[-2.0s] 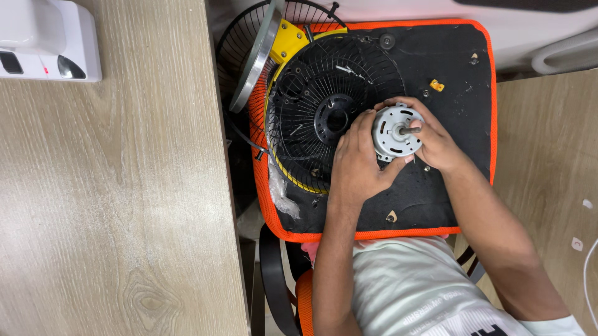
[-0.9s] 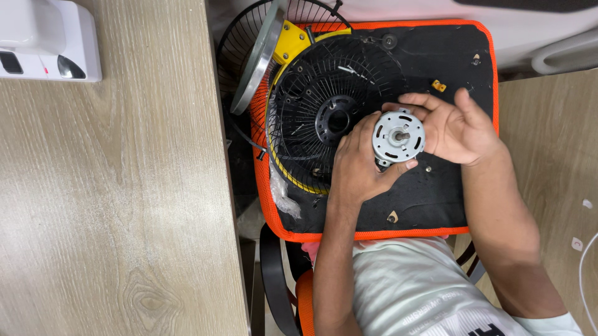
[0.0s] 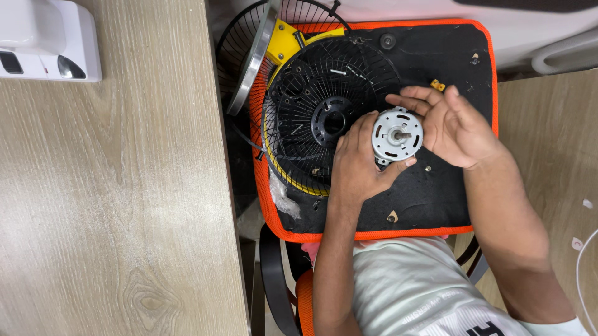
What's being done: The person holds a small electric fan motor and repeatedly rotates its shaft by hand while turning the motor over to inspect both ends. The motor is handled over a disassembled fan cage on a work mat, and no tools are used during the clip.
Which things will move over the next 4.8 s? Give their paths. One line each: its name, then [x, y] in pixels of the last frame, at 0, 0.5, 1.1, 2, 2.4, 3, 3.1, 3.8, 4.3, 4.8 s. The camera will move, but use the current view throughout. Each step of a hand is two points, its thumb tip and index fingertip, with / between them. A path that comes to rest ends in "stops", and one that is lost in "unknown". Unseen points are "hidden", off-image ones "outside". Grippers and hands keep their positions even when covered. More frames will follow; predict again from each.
left hand: [416, 163]/[374, 112] [417, 162]/[375, 112] [418, 162]/[377, 112] [420, 166]/[381, 116] [421, 167]/[384, 116] [412, 158]/[371, 111] [413, 157]/[373, 111] [418, 155]/[375, 112] [405, 157]/[364, 107] [412, 161]/[371, 109]
right hand: [455, 85]/[404, 92] [412, 116]/[396, 105] [416, 116]/[399, 107] [424, 134]/[403, 110] [420, 139]/[406, 111] [414, 151]/[409, 104] [410, 153]/[407, 105] [385, 163]/[400, 106] [398, 163]/[408, 99] [395, 166]/[407, 111]

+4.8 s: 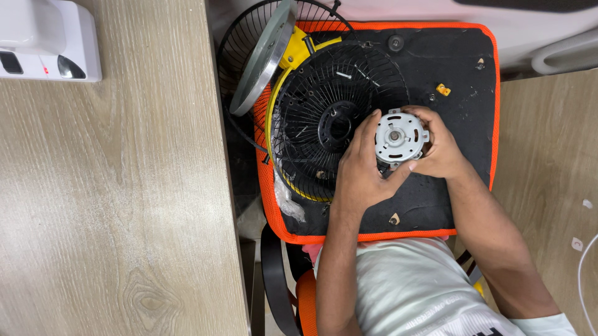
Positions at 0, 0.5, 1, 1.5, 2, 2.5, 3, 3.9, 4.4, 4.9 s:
left hand: [415, 165]/[374, 112] [411, 173]/[391, 117] [419, 169]/[384, 119] [415, 163]/[375, 116] [415, 164]/[374, 117] [421, 166]/[374, 114] [425, 158]/[377, 106] [408, 160]/[369, 115] [406, 161]/[371, 119] [407, 162]/[375, 119]
right hand: [397, 168]/[409, 113] [411, 174]/[403, 112] [408, 172]/[402, 113] [403, 171]/[398, 111] [401, 172]/[397, 110] [400, 172]/[397, 108] [400, 173]/[396, 108] [403, 174]/[399, 114] [394, 175]/[413, 121] [411, 168]/[410, 113]

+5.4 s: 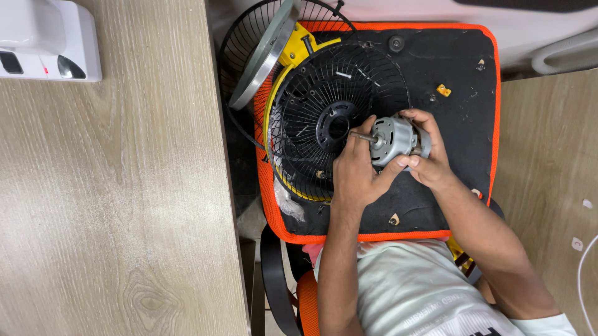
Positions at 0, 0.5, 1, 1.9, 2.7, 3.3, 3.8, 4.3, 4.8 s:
left hand: [419, 150]/[374, 106] [409, 150]/[370, 108] [410, 165]/[379, 114] [409, 166]/[379, 120] [407, 166]/[380, 118] [385, 139]/[379, 136] [382, 139]/[377, 136] [371, 139]/[368, 141] [385, 143]/[371, 128]
right hand: [408, 158]/[404, 114] [403, 165]/[415, 117] [424, 155]/[412, 110] [407, 165]/[416, 119] [414, 165]/[412, 117] [415, 164]/[413, 117] [414, 164]/[412, 117] [404, 169]/[409, 117] [405, 167]/[407, 115]

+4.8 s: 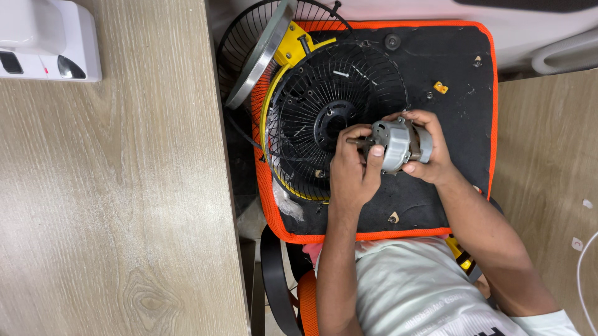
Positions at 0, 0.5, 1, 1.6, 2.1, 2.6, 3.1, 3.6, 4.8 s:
silver electric fan motor: [400, 145] [394, 145] [400, 140] [389, 144] [390, 144] [391, 143] [392, 142] [392, 133] [383, 157]
left hand: [383, 143]/[369, 128] [404, 154]/[364, 120] [402, 160]/[373, 121] [381, 147]/[366, 122] [381, 149]/[367, 125] [391, 150]/[368, 125] [391, 149]/[367, 123] [417, 166]/[367, 123] [375, 157]/[370, 127]
right hand: [403, 167]/[405, 115] [397, 170]/[403, 119] [406, 166]/[412, 113] [379, 173]/[408, 125] [383, 172]/[407, 125] [384, 171]/[409, 124] [387, 168]/[411, 120] [378, 165]/[408, 115] [390, 193]/[400, 130]

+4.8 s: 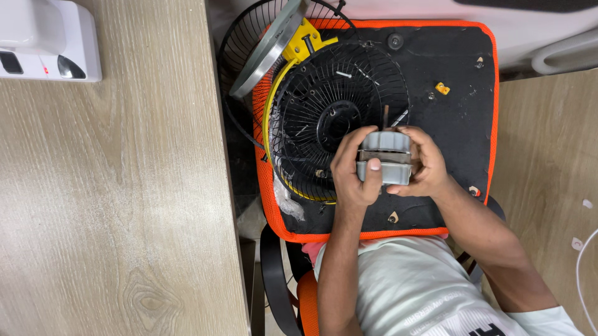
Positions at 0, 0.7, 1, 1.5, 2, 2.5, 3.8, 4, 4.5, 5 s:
silver electric fan motor: [385, 157] [394, 136] [392, 132] [390, 130] [390, 131] [394, 134] [385, 144] [383, 154] [395, 151] [390, 139]
left hand: [378, 157]/[372, 127] [402, 154]/[387, 131] [406, 145]/[386, 131] [396, 137]/[388, 123] [394, 136]/[387, 121] [415, 160]/[378, 117] [370, 158]/[357, 124] [405, 178]/[368, 121] [415, 171]/[385, 125] [404, 162]/[372, 116]
right hand: [391, 193]/[402, 130] [374, 162]/[414, 121] [376, 153]/[409, 116] [380, 148]/[404, 114] [377, 151]/[404, 115] [371, 156]/[408, 137] [387, 181]/[393, 155] [386, 183]/[394, 157] [384, 167]/[401, 118] [382, 162]/[413, 111]

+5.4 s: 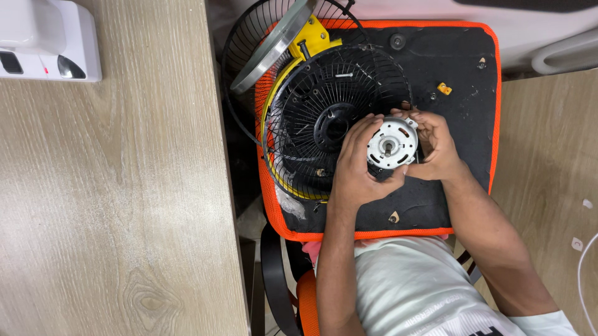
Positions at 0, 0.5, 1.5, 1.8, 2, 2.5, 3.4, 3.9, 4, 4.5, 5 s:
silver electric fan motor: [392, 143] [392, 139] [393, 141] [396, 151] [391, 149] [361, 148] [363, 129] [360, 129] [359, 127] [366, 141] [368, 127]
small silver screw: [344, 76] [344, 76] [344, 76] [344, 76] [344, 76] [344, 76] [371, 90] [384, 98] [388, 109] [414, 133] [397, 138]
left hand: [403, 167]/[380, 121] [412, 162]/[375, 112] [411, 182]/[363, 114] [399, 179]/[374, 116] [402, 168]/[372, 119] [361, 162]/[342, 123] [376, 141]/[339, 111] [374, 141]/[334, 110] [373, 140]/[334, 110] [373, 149]/[347, 116] [379, 130]/[346, 110]
right hand: [396, 168]/[414, 116] [395, 165]/[412, 112] [395, 166]/[413, 115] [395, 176]/[417, 127] [392, 173]/[408, 120] [400, 149]/[393, 117] [380, 100]/[374, 83] [386, 103]/[389, 95] [392, 114]/[392, 105] [421, 137]/[422, 127] [394, 140]/[393, 133]

